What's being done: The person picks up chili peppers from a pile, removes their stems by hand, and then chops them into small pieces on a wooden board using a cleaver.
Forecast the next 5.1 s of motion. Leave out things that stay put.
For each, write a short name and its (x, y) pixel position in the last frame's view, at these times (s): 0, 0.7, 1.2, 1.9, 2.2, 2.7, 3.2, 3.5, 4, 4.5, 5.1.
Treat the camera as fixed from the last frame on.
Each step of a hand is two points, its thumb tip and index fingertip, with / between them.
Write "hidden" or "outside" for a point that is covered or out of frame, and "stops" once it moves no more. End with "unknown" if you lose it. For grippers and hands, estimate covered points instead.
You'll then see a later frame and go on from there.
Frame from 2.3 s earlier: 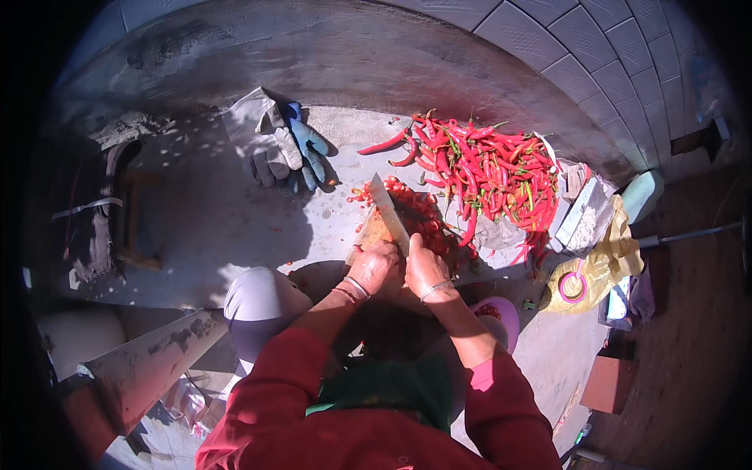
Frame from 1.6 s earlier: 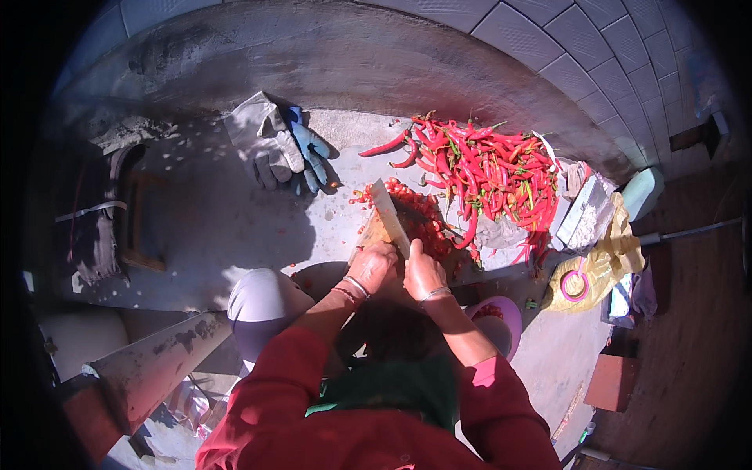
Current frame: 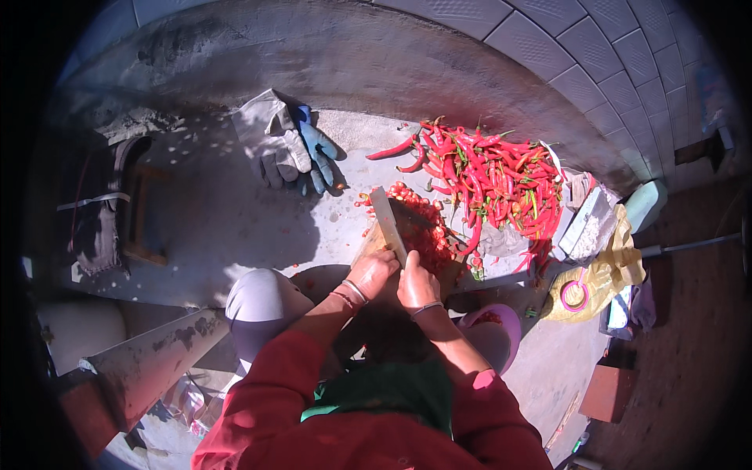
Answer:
metal cleaver: (388, 224) (386, 224) (389, 225) (387, 225) (380, 224) (384, 226) (384, 228) (425, 240) (452, 306) (422, 296) (412, 308)
chopped red chili pieces: (431, 241) (431, 241) (431, 241) (431, 241) (431, 241) (431, 241) (431, 241) (431, 241) (433, 260) (439, 254) (441, 271)
left hand: (390, 275)/(394, 269) (390, 275)/(389, 273) (387, 274)/(390, 268) (382, 262)/(388, 253) (377, 268)/(379, 265) (378, 263)/(378, 261) (374, 261)/(377, 259) (382, 250)/(381, 244) (398, 250)/(392, 226) (425, 266)/(423, 248) (429, 284)/(427, 268)
right hand: (405, 271)/(413, 259) (404, 275)/(413, 264) (404, 276)/(413, 264) (406, 271)/(414, 258) (398, 275)/(405, 262) (400, 272)/(409, 258) (392, 282)/(402, 268) (422, 277)/(431, 268) (434, 335)/(442, 332) (399, 319)/(408, 314) (386, 327)/(394, 321)

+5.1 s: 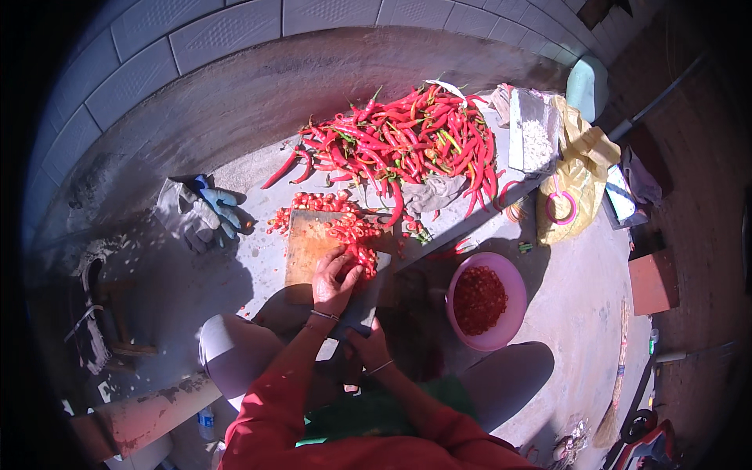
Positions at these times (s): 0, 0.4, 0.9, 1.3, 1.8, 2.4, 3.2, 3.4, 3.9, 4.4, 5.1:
metal cleaver: (364, 301) (481, 314) (517, 304) (443, 286) (401, 273) (392, 264) (369, 254) (401, 259) (514, 298) (523, 290) (316, 226)
chopped red chili pieces: (360, 253) (478, 279) (477, 289) stops
left hand: (359, 271)/(350, 257) (474, 291)/(472, 277) (462, 272)/(461, 269) (387, 246)/(382, 235) (362, 225)/(360, 210) (358, 296)/(367, 244) (362, 237)/(358, 227) (388, 241)/(387, 233) (510, 283)/(505, 269) (459, 265)/(456, 260) (314, 211)/(323, 212)
right hand: (346, 330)/(354, 321) (441, 344)/(450, 330) (497, 326)/(504, 323) (435, 316)/(441, 308) (405, 309)/(410, 303) (397, 298)/(403, 293) (358, 295)/(366, 292) (381, 301)/(387, 293) (501, 321)/(508, 319) (505, 312)/(510, 307) (325, 274)/(330, 265)

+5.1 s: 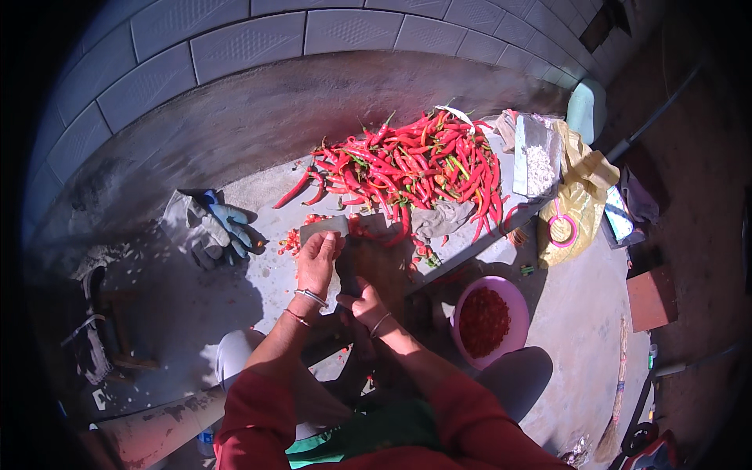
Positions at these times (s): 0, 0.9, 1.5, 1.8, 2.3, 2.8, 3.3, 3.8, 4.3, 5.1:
metal cleaver: (334, 249) (308, 252) stops
gray cloth rag: (442, 220) (442, 220) (442, 220) (442, 220) (440, 220) (405, 210) (354, 247) (360, 238) (373, 224) (406, 208)
long curved red chili pepper: (404, 227) (404, 216) (406, 215) (384, 236) (383, 224) (371, 203) (385, 209) (369, 255) (387, 241) (404, 228)
left hand: (330, 234)/(338, 235) (352, 231)/(359, 238) (359, 232)/(366, 239) (348, 225)/(361, 224) (350, 226)/(353, 221) (352, 228)/(348, 231) (359, 242)/(363, 233) (365, 242)/(368, 233) (378, 239)/(379, 232) (382, 244)/(386, 243)
right hand: (338, 297)/(343, 288) (398, 252)/(390, 239) (425, 212)/(422, 205) (406, 226)/(400, 220) (432, 229)/(437, 216) (419, 219)/(421, 208) (377, 249)/(357, 226) (364, 243)/(362, 234) (393, 217)/(379, 218) (426, 197)/(419, 195)

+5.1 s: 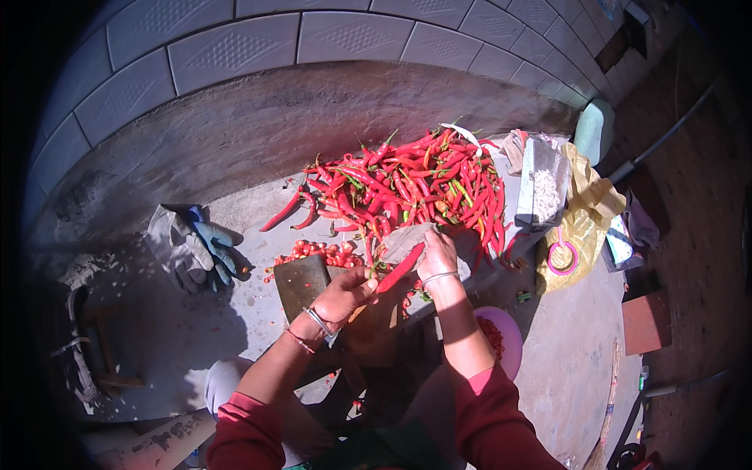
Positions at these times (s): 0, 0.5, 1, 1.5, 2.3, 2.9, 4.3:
gray cloth rag: (404, 242) (403, 246) (408, 256) (400, 273) (413, 283) stops
long curved red chili pepper: (401, 268) (397, 279) (394, 294) (374, 321) (368, 278) (347, 286) (339, 275)
left hand: (376, 282)/(380, 281) (365, 289)/(369, 285) (354, 271)/(361, 275) (353, 262)/(360, 264) (373, 274)/(360, 274) (310, 222)/(324, 232) (309, 235)/(317, 244)
right hand: (427, 228)/(419, 225) (426, 229)/(429, 224) (434, 230)/(436, 228) (414, 256)/(415, 234) (376, 280)/(380, 282) (394, 348)/(388, 334) (420, 347)/(408, 338)

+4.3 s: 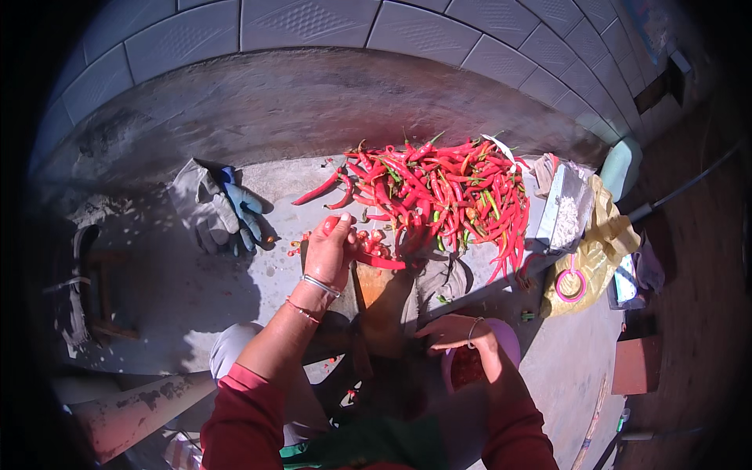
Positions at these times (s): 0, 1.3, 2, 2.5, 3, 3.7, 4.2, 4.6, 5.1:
gray cloth rag: (439, 282) (439, 282) (430, 273) (461, 277) stops
long curved red chili pepper: (370, 258) (381, 253) (383, 286) (388, 291) (390, 285) (374, 270) (367, 248) (370, 246) (382, 249)
red chili pepper: hidden hidden (390, 246) (409, 274) (407, 278) (391, 258) (382, 253) (381, 249) (399, 246)
left hand: (348, 215)/(353, 224) (398, 264)/(390, 255) (386, 245)/(385, 241) (402, 261)/(400, 255) (397, 244)/(399, 244) (378, 230)/(379, 238) (364, 209)/(365, 216) (360, 208)/(364, 212) (366, 209)/(380, 214)
right hand: (429, 344)/(418, 334) (410, 260)/(405, 247) (440, 248)/(441, 248) (407, 252)/(407, 248) (397, 261)/(397, 257) (391, 280)/(391, 278) (441, 266)/(437, 265) (412, 267)/(416, 247) (415, 260)/(425, 247)

